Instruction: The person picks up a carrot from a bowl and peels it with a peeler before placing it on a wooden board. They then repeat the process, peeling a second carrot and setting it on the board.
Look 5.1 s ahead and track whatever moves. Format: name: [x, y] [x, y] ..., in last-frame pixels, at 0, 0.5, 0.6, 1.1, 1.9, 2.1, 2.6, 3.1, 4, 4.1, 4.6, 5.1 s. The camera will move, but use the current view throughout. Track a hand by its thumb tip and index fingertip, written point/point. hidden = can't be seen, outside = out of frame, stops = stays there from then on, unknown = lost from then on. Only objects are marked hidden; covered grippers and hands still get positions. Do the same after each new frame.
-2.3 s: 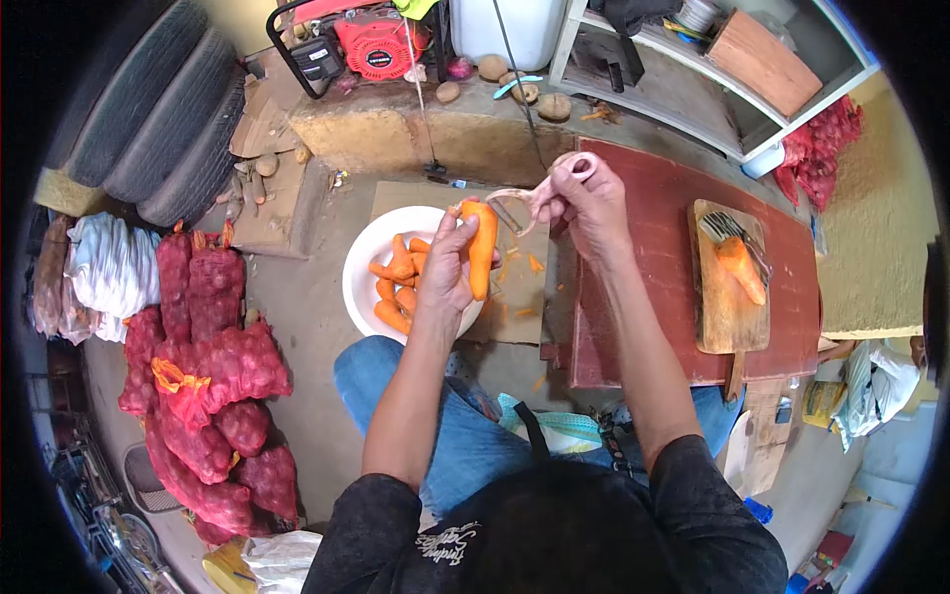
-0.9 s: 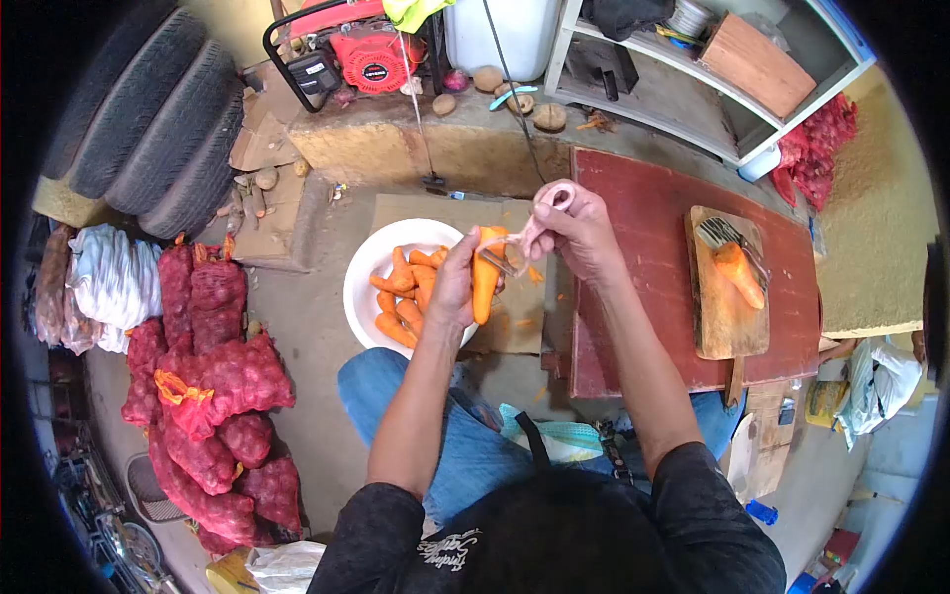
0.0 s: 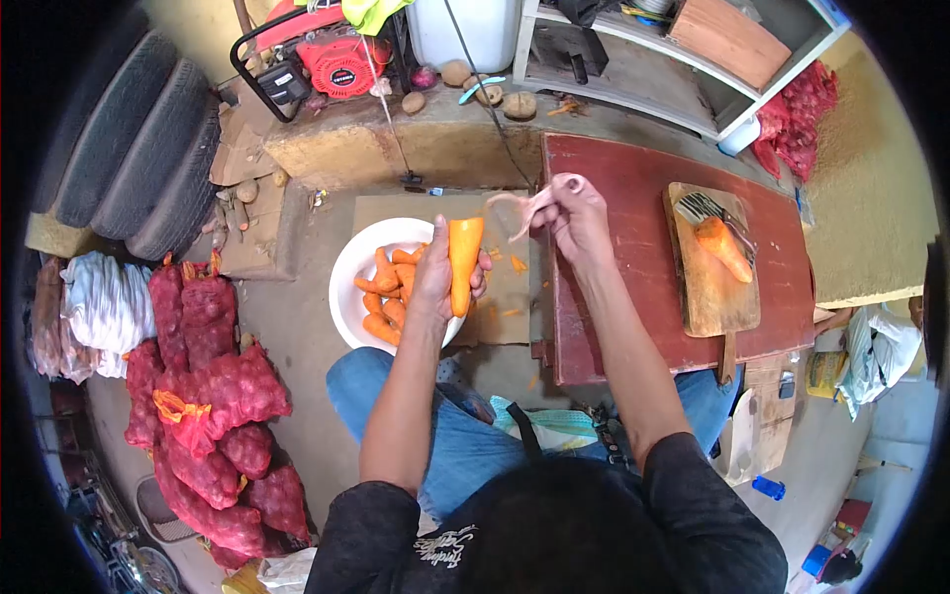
pink Y-shaped peeler: [534, 203] [524, 211] [555, 196] [639, 317] [735, 275] [708, 294] [598, 360] [525, 278] [511, 227] [516, 210] [514, 207] [511, 218]
slender peeled carrot: [463, 263] [463, 269] [471, 269] [595, 259] [660, 272] stops
large thick carrot: [723, 248] [723, 248] [723, 248] [723, 248] [720, 242] [717, 247] [565, 288] [486, 258] [485, 270] [485, 268] [484, 266] [476, 267]
left hand: [434, 219]/[479, 232] [443, 219]/[488, 237] [456, 221]/[490, 237] [582, 269]/[551, 224] [529, 250]/[524, 233] [546, 257]/[541, 240] [554, 260]/[575, 249] [457, 231]/[491, 231] [462, 239]/[496, 243] [461, 236]/[495, 241] [460, 236]/[495, 241] [452, 238]/[487, 240]
right hand: [553, 183]/[549, 184] [553, 184]/[550, 188] [580, 181]/[575, 185] [667, 293]/[663, 295] [735, 273]/[741, 253] [730, 277]/[738, 264] [575, 317]/[575, 311] [543, 251]/[535, 248] [526, 174]/[523, 190] [523, 172]/[520, 187] [523, 166]/[522, 177] [532, 169]/[528, 187]

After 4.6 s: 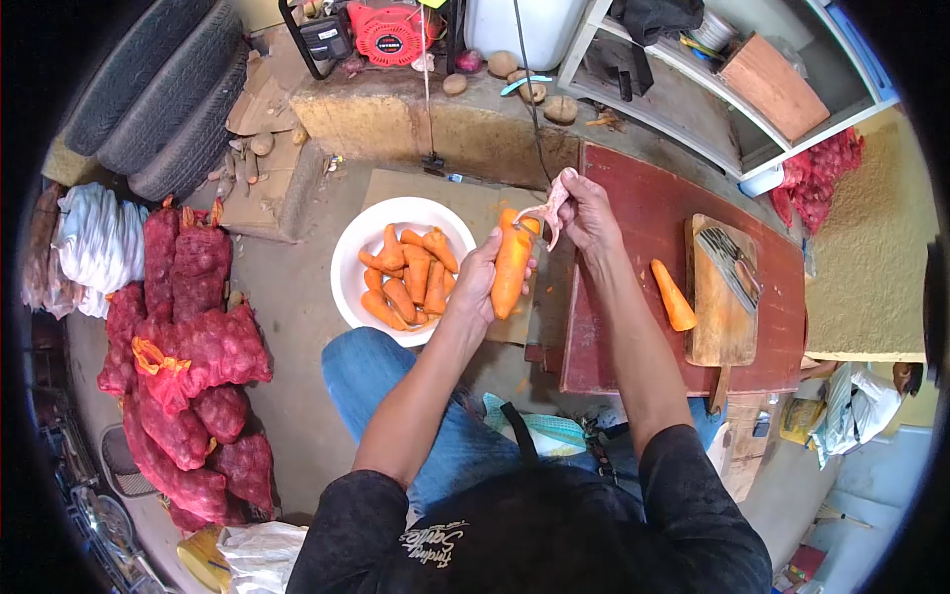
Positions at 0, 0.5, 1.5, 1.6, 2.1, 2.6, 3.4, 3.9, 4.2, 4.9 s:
pink Y-shaped peeler: [549, 209] [551, 220] [578, 195] [583, 201] [552, 241] [562, 228] [557, 215] [577, 197] [561, 221] [550, 222]
large thick carrot: [512, 263] [506, 262] [508, 264] [505, 265] [512, 268] [515, 265] [500, 266] [509, 270] [507, 265] [526, 247]
left hand: [492, 227]/[524, 239] [485, 229]/[518, 237] [490, 225]/[523, 242] [487, 225]/[521, 241] [496, 229]/[529, 241] [496, 226]/[529, 240] [485, 228]/[519, 238] [493, 229]/[523, 244] [491, 227]/[522, 241] [456, 229]/[491, 234]
right hand: [566, 171]/[562, 181] [580, 176]/[572, 192] [608, 169]/[596, 185] [609, 174]/[596, 187] [586, 193]/[572, 208] [587, 191]/[576, 204] [590, 174]/[579, 191] [607, 170]/[594, 184] [592, 185]/[582, 197] [589, 187]/[578, 203]

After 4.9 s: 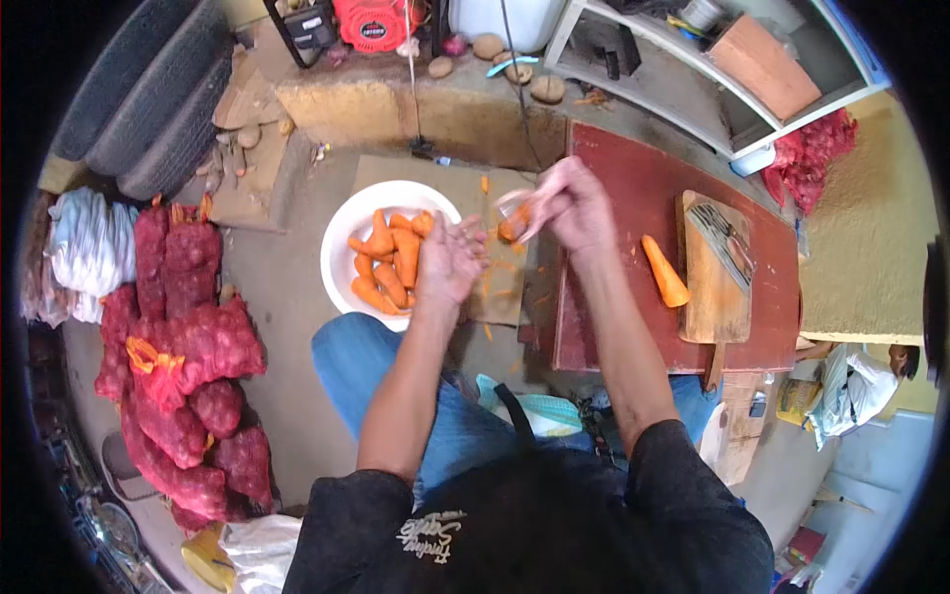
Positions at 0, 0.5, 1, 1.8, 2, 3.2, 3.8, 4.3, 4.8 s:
pink Y-shaped peeler: [537, 198] [602, 218] [599, 212] [588, 211] [545, 235] [535, 189] [503, 199] [508, 192] [520, 183]
large thick carrot: [514, 224] [475, 184] [464, 166] [516, 224] [502, 277] [467, 250] [467, 246] [473, 241] [487, 256]
left hand: [442, 208]/[479, 212] [502, 205]/[489, 203] [451, 181]/[447, 164] [500, 244]/[493, 221] [498, 292]/[486, 266] [466, 278]/[448, 250] [472, 294]/[469, 265] [476, 293]/[479, 266] [480, 284]/[472, 254]
right hand: [575, 161]/[564, 178] [629, 180]/[615, 189] [622, 175]/[606, 185] [618, 185]/[610, 194] [576, 195]/[571, 207] [560, 157]/[555, 171] [530, 154]/[527, 169] [530, 150]/[527, 165] [549, 146]/[543, 158]

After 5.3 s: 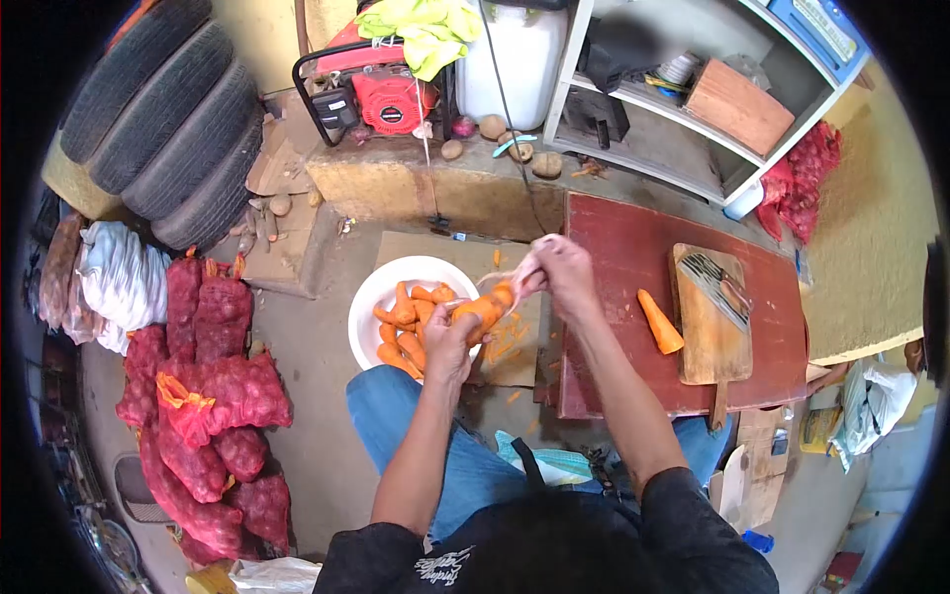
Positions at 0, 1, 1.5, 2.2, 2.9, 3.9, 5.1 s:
pink Y-shaped peeler: [518, 275] [522, 275] [544, 254] [554, 241] [541, 254] [502, 297] [550, 265]
left hand: [474, 314]/[467, 301] [459, 305]/[472, 304] [474, 318]/[475, 311] [457, 322]/[456, 314] [446, 310]/[470, 309] [444, 305]/[475, 307] [464, 305]/[494, 310]
right hand: [550, 238]/[544, 250] [549, 238]/[543, 252] [564, 223]/[559, 234] [571, 221]/[564, 231] [564, 230]/[556, 239] [531, 254]/[524, 261] [571, 237]/[563, 245]

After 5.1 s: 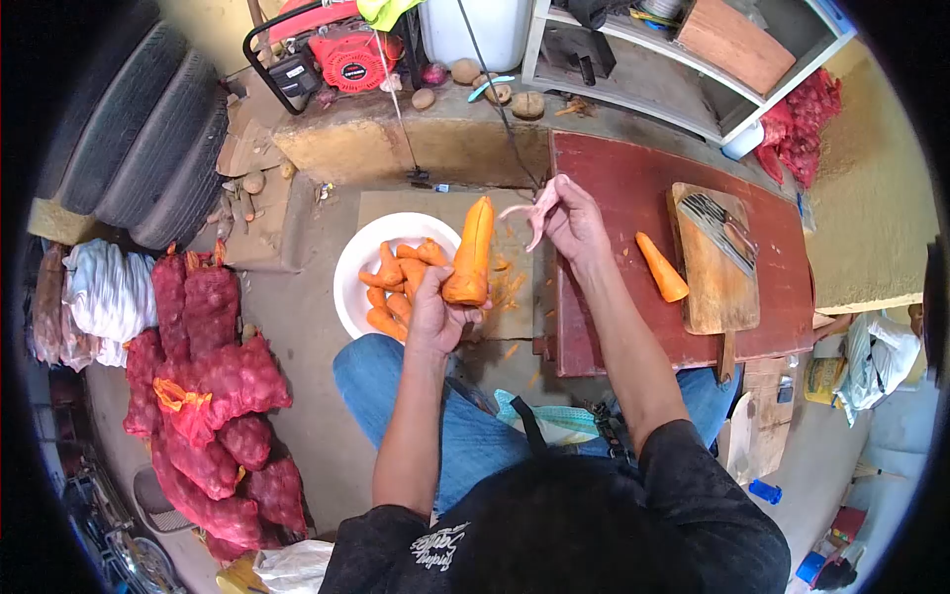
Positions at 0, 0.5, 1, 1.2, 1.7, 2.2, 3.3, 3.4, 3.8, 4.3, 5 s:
pink Y-shaped peeler: [537, 211] [488, 236] [525, 215] [512, 224] [521, 216] [530, 206] [530, 229] [510, 256] [539, 228] [524, 254] [547, 186]
large thick carrot: [473, 252] [462, 258] [470, 267] [463, 265] [461, 267] [457, 273] [473, 267] [476, 267] [486, 286] [460, 251] [465, 303]
left hand: [444, 263]/[478, 265] [447, 269]/[465, 255] [445, 273]/[474, 260] [437, 272]/[470, 264] [423, 271]/[462, 269] [421, 280]/[460, 272] [440, 271]/[475, 271] [444, 271]/[476, 271] [449, 282]/[485, 273] [448, 258]/[453, 242] [473, 296]/[491, 273]
right hand: [558, 178]/[550, 188] [511, 205]/[505, 213] [544, 185]/[537, 198] [536, 187]/[530, 195] [546, 188]/[538, 197] [563, 173]/[551, 187] [557, 200]/[550, 207] [539, 211]/[534, 215] [555, 192]/[544, 205] [551, 235]/[537, 250] [569, 157]/[561, 170]

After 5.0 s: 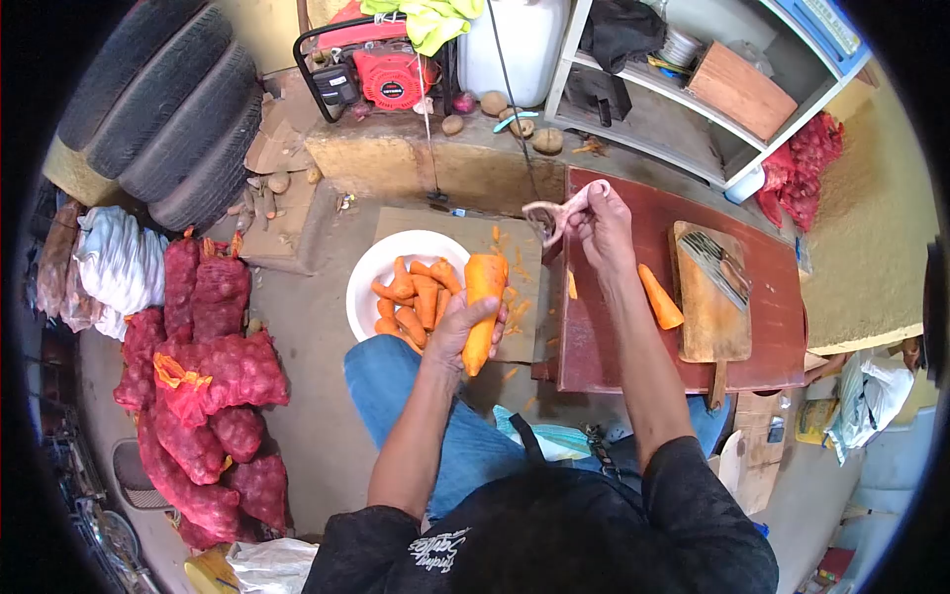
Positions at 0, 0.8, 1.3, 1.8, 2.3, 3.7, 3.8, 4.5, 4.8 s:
pink Y-shaped peeler: [563, 212] [535, 239] [537, 249] [542, 250] [562, 234] [561, 226] [552, 243] [535, 253] [530, 261]
large thick carrot: [481, 309] [494, 308] [486, 309] [484, 312] [481, 309] [497, 315] [498, 315] [501, 317] [507, 304]
left hand: [490, 301]/[506, 285] [506, 313]/[517, 295] [495, 312]/[511, 295] [490, 312]/[515, 299] [485, 308]/[511, 297] [511, 325]/[510, 301] stops
right hand: [583, 188]/[575, 199] [555, 202]/[548, 215] [556, 212]/[553, 214] [570, 211]/[564, 222] [583, 211]/[578, 219] [577, 198]/[574, 207] [569, 206]/[565, 216] [554, 215]/[551, 220] [552, 216]/[548, 222]

